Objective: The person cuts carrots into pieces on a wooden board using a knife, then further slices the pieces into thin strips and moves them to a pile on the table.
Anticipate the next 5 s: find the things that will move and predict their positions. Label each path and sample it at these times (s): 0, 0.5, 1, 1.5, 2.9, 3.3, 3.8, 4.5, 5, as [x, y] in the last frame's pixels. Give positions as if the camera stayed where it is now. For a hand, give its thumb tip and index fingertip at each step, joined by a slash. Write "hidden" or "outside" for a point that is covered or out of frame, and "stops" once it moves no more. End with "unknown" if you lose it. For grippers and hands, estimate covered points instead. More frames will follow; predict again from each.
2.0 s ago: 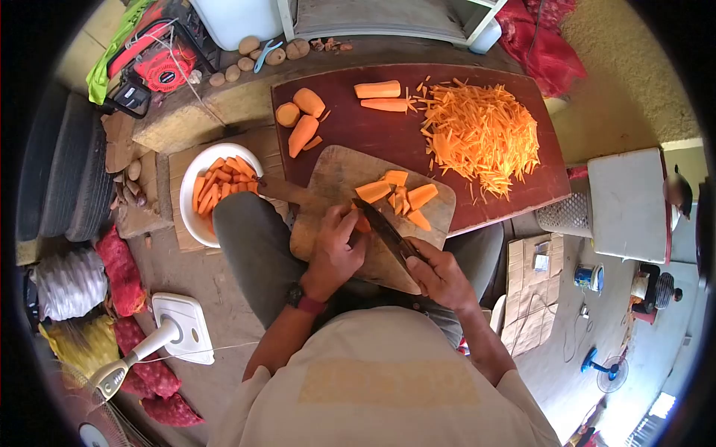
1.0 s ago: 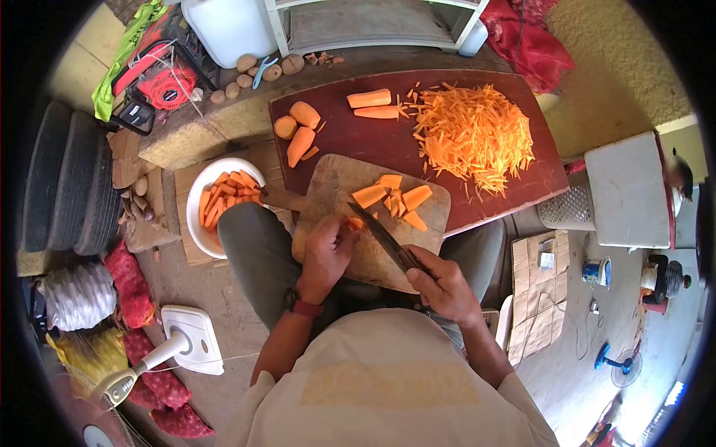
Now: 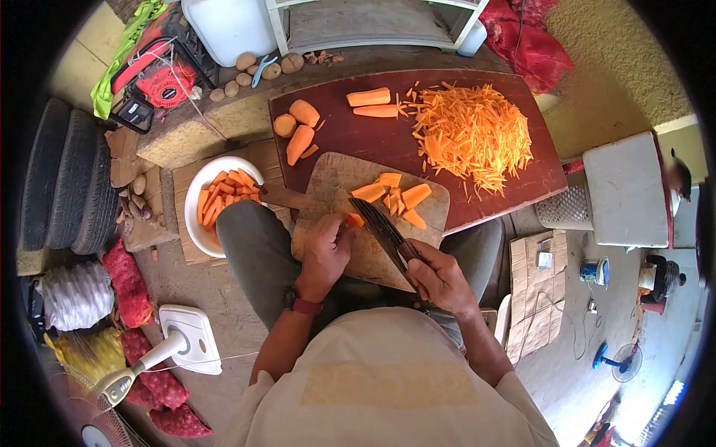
dark-bladed kitchen knife: [388, 237] [385, 235] [389, 228] [377, 238] [379, 238] [380, 240] [377, 246] stops
small carrot chunk: [354, 220] [350, 220] [353, 222] [350, 228] [342, 219] [329, 210] [341, 224] stops
left hand: [353, 230]/[350, 219] [354, 230]/[350, 218] [353, 231]/[347, 233] [350, 239]/[346, 218] [347, 227]/[342, 208] [322, 212]/[320, 203] [335, 221]/[334, 210] [335, 228]/[331, 221] [336, 226]/[335, 222]
right hand: [411, 260]/[399, 248] [410, 254]/[396, 243] [411, 251]/[398, 237] [394, 259]/[384, 242] [395, 263]/[389, 245] [397, 267]/[391, 250] [393, 275]/[388, 251] stops

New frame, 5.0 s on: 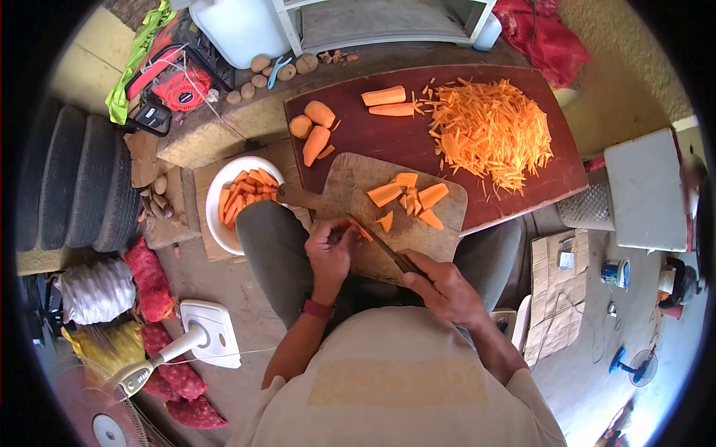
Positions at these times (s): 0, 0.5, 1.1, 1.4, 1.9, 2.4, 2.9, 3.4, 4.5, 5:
dark-bladed kitchen knife: [386, 247] [384, 247] [379, 243] [379, 242] [383, 248] [389, 248] [386, 252] [384, 250] [414, 240] [435, 251]
small carrot chunk: [359, 229] [363, 232] [364, 233] [364, 233] [362, 233] [362, 232] [361, 233] [362, 234] [371, 218] [371, 215]
left hand: [352, 226]/[351, 222] [353, 227]/[351, 223] [356, 228]/[353, 225] [356, 228]/[352, 226] [354, 228]/[352, 225] [353, 228]/[351, 222] [352, 228]/[352, 222] [353, 227]/[353, 222] [368, 228]/[367, 216] [366, 229]/[359, 210]
right hand: [405, 278]/[401, 253] [404, 277]/[400, 256] [400, 268]/[398, 254] [398, 268]/[396, 254] [397, 273]/[396, 258] [408, 273]/[401, 256] [407, 277]/[401, 269] [402, 275]/[400, 270] [421, 266]/[420, 244] [449, 284]/[445, 264]

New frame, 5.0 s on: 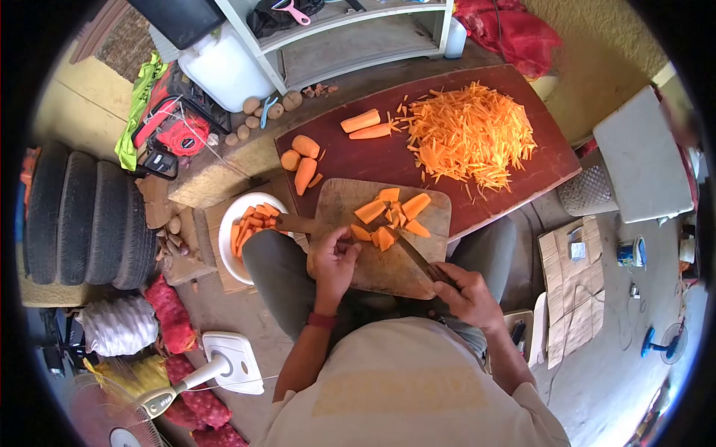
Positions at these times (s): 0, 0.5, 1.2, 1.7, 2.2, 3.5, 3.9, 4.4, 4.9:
dark-bladed kitchen knife: [417, 257] [422, 255] [415, 277] [398, 246] [393, 235] [387, 255] [381, 247] stops
small carrot chunk: [360, 232] [380, 219] hidden hidden hidden hidden hidden hidden hidden
thick carrot wedge: [416, 206] [416, 206] [417, 198] [343, 204] [372, 234] [356, 233] stops
left hand: [357, 246]/[349, 229] [375, 227]/[375, 211] [413, 207]/[419, 186] [348, 214]/[337, 188] [369, 240]/[369, 219] [376, 269]/[376, 248] [374, 264]/[379, 247] stops
right hand: [434, 287]/[430, 268] [437, 282]/[435, 268] [431, 307]/[431, 285] [407, 266]/[403, 249] [407, 261]/[404, 244] [407, 292]/[407, 266] [399, 275]/[400, 255] [398, 282]/[400, 264] [390, 274]/[392, 259]

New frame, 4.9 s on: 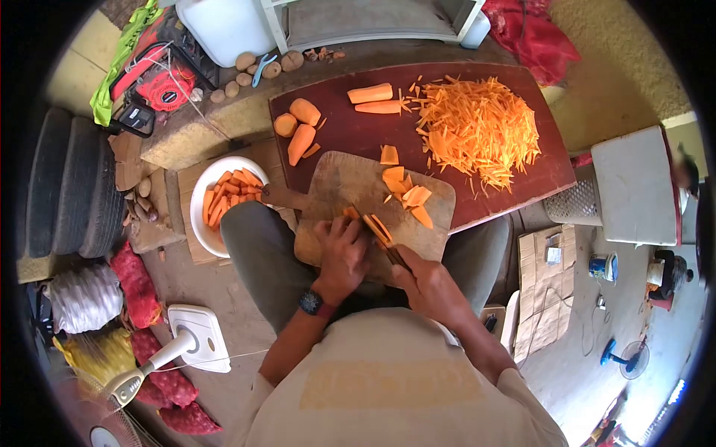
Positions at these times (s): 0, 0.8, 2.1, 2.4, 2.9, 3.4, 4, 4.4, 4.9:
dark-bladed kitchen knife: [383, 240] [378, 236] [389, 226] [405, 225] [388, 238] [380, 232] [384, 242] stops
thick carrot wedge: [352, 215] [352, 216] [358, 229] [366, 228] [377, 227] [376, 224] [381, 228] stops
left hand: [368, 250]/[374, 231] [367, 256]/[370, 236] [356, 244]/[361, 225] [364, 245]/[368, 230] [365, 248]/[377, 226] [371, 245]/[381, 224] [378, 256]/[383, 232] stops
right hand: [394, 267]/[396, 249] [394, 269]/[395, 253] [402, 257]/[404, 239] [407, 249]/[410, 226] [401, 270]/[401, 248] [391, 266]/[395, 245] [400, 274]/[400, 246] [400, 275]/[404, 252] [395, 269]/[397, 248]

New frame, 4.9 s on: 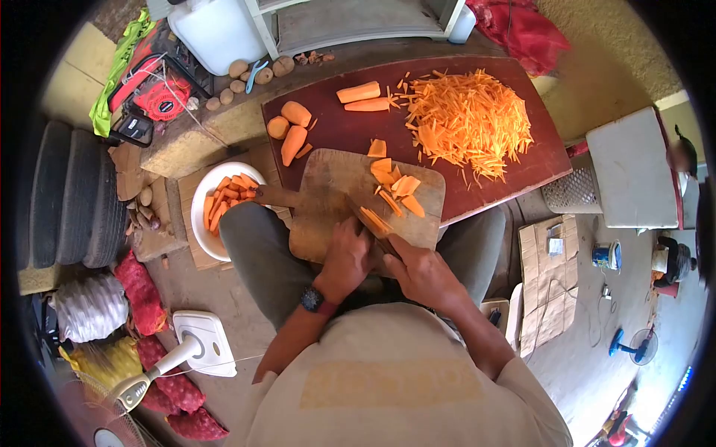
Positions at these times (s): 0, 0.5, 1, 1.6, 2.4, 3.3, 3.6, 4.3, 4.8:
dark-bladed kitchen knife: [375, 229] [373, 230] [369, 229] [361, 220] [364, 228] [369, 238] [371, 225] [388, 227] [387, 244]
left hand: [376, 251]/[381, 225] [369, 248]/[375, 229] [365, 247]/[373, 230] [367, 249]/[370, 233] [367, 253]/[367, 238] [340, 228]/[338, 221] [363, 236]/[362, 233] [340, 217]/[333, 219] [373, 203]/[369, 195]
right hand: [387, 260]/[389, 239] [388, 261]/[389, 242] [384, 256]/[385, 238] [378, 249]/[378, 232] [381, 257]/[380, 239] [391, 262]/[387, 246] [391, 253]/[384, 239] [412, 247]/[405, 237] [401, 271]/[402, 247]

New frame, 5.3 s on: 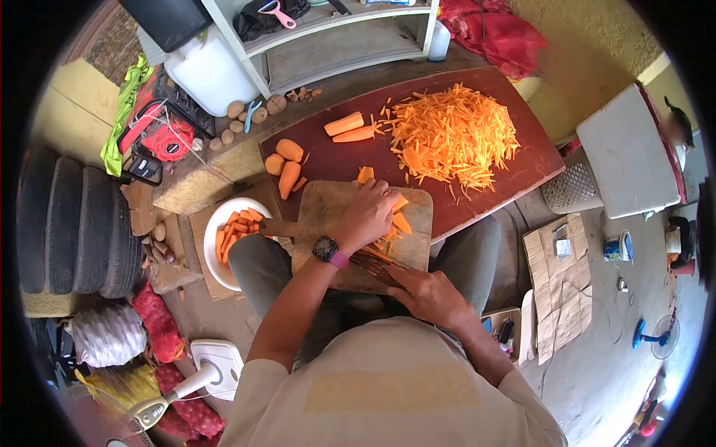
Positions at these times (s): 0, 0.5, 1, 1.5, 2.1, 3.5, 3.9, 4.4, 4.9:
flat tapered carrot slice: [402, 223] [402, 223] [402, 223] [402, 223] [402, 223] [404, 224] [403, 223] [392, 200] [338, 205]
left hand: [390, 212]/[395, 195] [376, 198]/[376, 183] [364, 212]/[363, 194] [358, 207]/[364, 200] [367, 205]/[376, 201] [401, 227]/[401, 208] [397, 224]/[396, 215] [381, 204]/[376, 202] [335, 217]/[331, 214]

